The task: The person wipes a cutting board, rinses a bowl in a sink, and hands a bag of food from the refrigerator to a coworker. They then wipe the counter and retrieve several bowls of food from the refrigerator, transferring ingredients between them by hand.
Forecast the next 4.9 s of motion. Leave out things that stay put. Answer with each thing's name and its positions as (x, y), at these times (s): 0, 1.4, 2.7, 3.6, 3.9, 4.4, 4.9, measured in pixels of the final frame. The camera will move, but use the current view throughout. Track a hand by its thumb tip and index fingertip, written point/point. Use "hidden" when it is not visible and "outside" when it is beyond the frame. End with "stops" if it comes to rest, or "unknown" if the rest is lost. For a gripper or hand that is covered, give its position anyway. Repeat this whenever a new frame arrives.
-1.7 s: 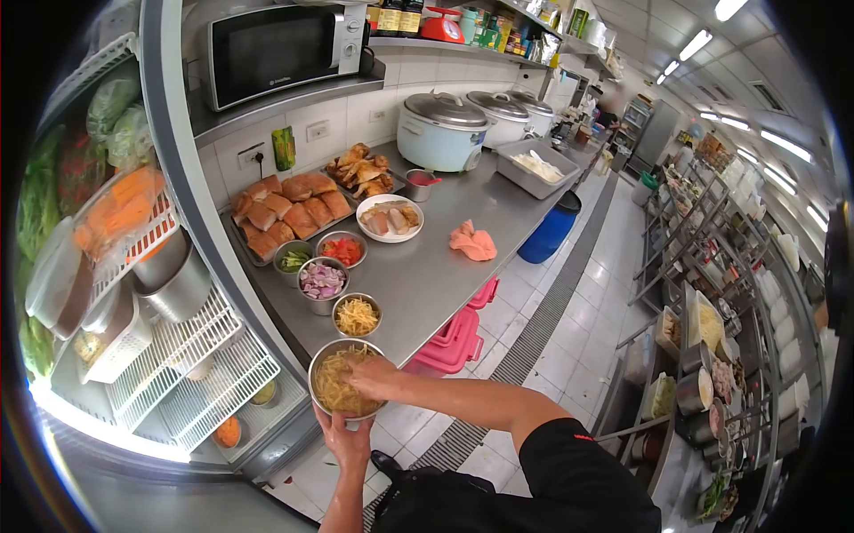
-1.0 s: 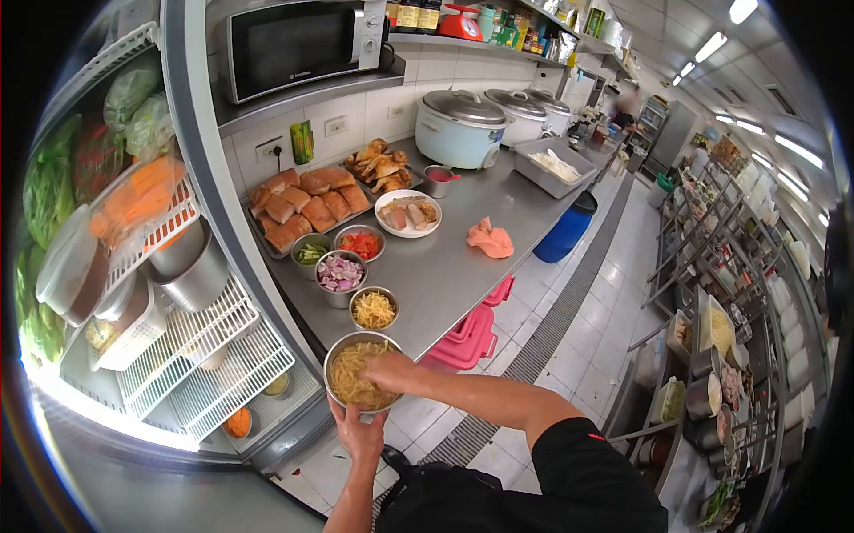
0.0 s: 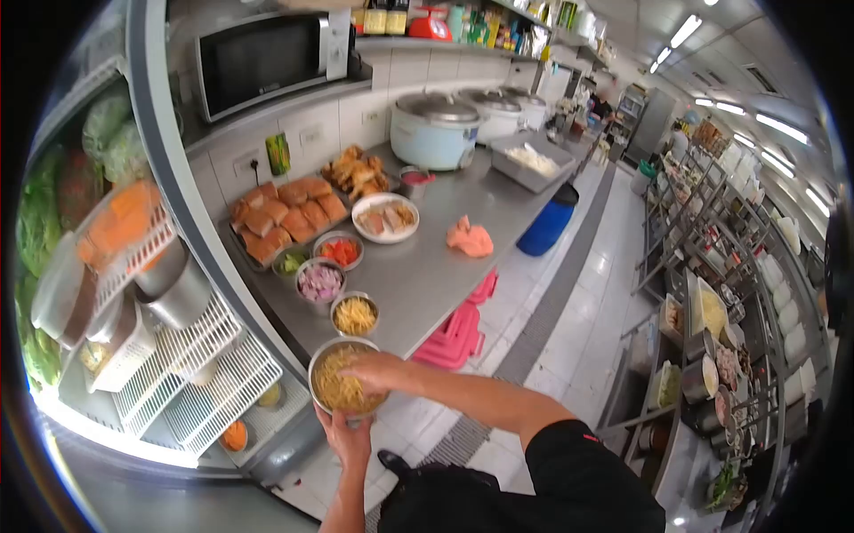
handful of yellow strips: hidden (350, 374) (356, 307) hidden hidden hidden hidden
handful of yellow strips: hidden hidden hidden hidden hidden (334, 381) (346, 344)
right hand: (363, 386)/(341, 373) (360, 379)/(349, 359) (358, 310)/(355, 296) (351, 310)/(344, 297) (337, 350)/(331, 341) (342, 382)/(330, 369) (343, 345)/(337, 336)

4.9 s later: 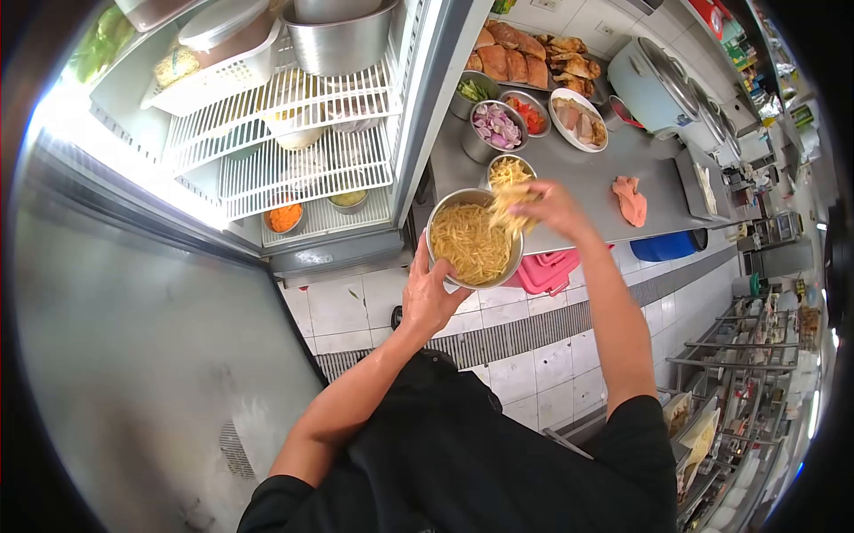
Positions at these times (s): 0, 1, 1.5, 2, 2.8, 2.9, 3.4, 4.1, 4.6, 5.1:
large steel bowl of yellow strips: (475, 239) (475, 239) (475, 239) (476, 240) (476, 238) (476, 239) (430, 260) (296, 223) hidden hidden
glass refrigerator door: (153, 346) (153, 346) (153, 346) (153, 346) (153, 346) (153, 346) (153, 346) (153, 346) (182, 341) (180, 330)
handful of yellow strips: (510, 208) (503, 178) (505, 172) hidden hidden hidden hidden hidden hidden hidden
left hand: (469, 284)/(450, 273) (468, 284)/(450, 273) (468, 284)/(451, 274) (468, 284)/(450, 273) (468, 285)/(452, 272) (470, 284)/(452, 272) (426, 309)/(410, 297) (290, 285)/(271, 268) (282, 385)/(273, 381) (276, 384)/(268, 381)
right hand: (509, 207)/(504, 193) (513, 168)/(512, 156) (504, 169)/(512, 157) (519, 169)/(516, 163) (527, 174)/(531, 160) (519, 181)/(521, 163) (508, 211)/(507, 200) (312, 246)/(317, 234) (292, 170)/(294, 162) (287, 165)/(290, 158)

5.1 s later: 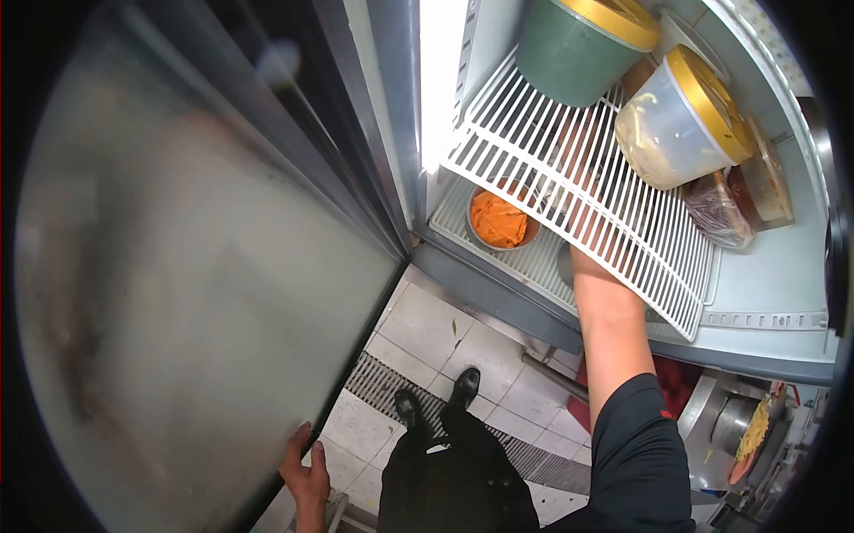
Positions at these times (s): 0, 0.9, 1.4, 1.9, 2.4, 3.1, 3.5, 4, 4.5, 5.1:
small steel cup of yellow strips: (741, 428) (741, 428) (741, 428) (741, 428) (750, 454) (766, 451) (742, 424) stops
pink cleaning cloth: (743, 468) (743, 468) (743, 468) (756, 450) (747, 433) (663, 493) (731, 459) (678, 454) (747, 451) (729, 458)
glass refrigerator door: (200, 286) (84, 370) (84, 370) (84, 370) (84, 370) (84, 370) (84, 370) hidden hidden (166, 370)
left hand: (317, 442)/(306, 426) (325, 506)/(309, 486) (286, 516)/(275, 502) (726, 474)/(716, 471) (746, 477)/(738, 471) (758, 481)/(753, 474) (734, 448)/(730, 442) unknown
right hand: (573, 164)/(581, 158) (480, 345)/(489, 323) (707, 481)/(714, 473) (757, 465)/(760, 464) (748, 447)/(757, 440) (699, 508)/(697, 500) (746, 477)/(750, 468) (705, 487)/(715, 477) (752, 485)/(758, 474) (603, 287)/(623, 283)

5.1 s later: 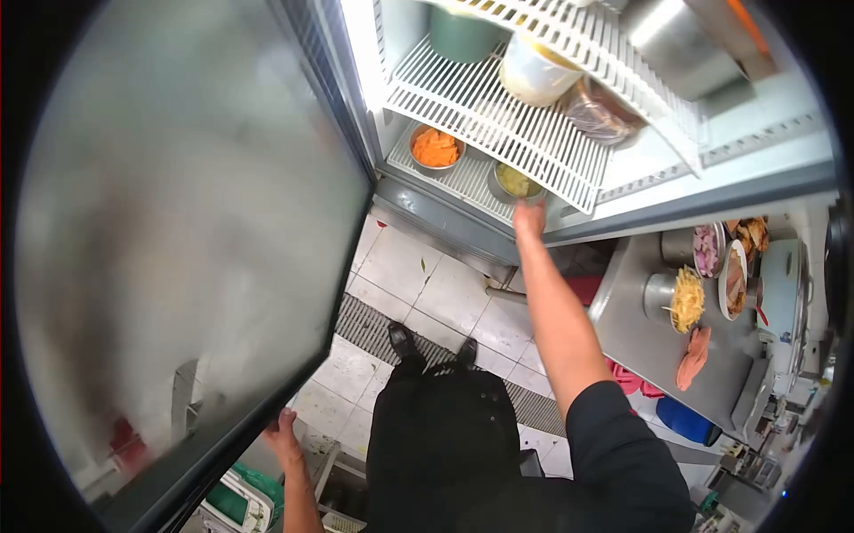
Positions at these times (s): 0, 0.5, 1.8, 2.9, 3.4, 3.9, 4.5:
glass refrigerator door: (194, 253) (257, 232) stops
steel bowl of pale yellow slices: (515, 183) (515, 183) (515, 183) (489, 173) (488, 171) (486, 169) (516, 181)
left hand: (295, 410)/(278, 397) (456, 218)/(459, 191) (486, 181)/(483, 164) (481, 195)/(476, 185) (482, 195)/(478, 185) (483, 189)/(481, 166) (429, 245)/(438, 239)
right hand: (519, 191)/(540, 191) (544, 151)/(554, 152) (571, 128)/(578, 127) (585, 114)/(583, 112) (564, 120)/(563, 116) (558, 143)/(559, 139) (525, 279)/(520, 281)

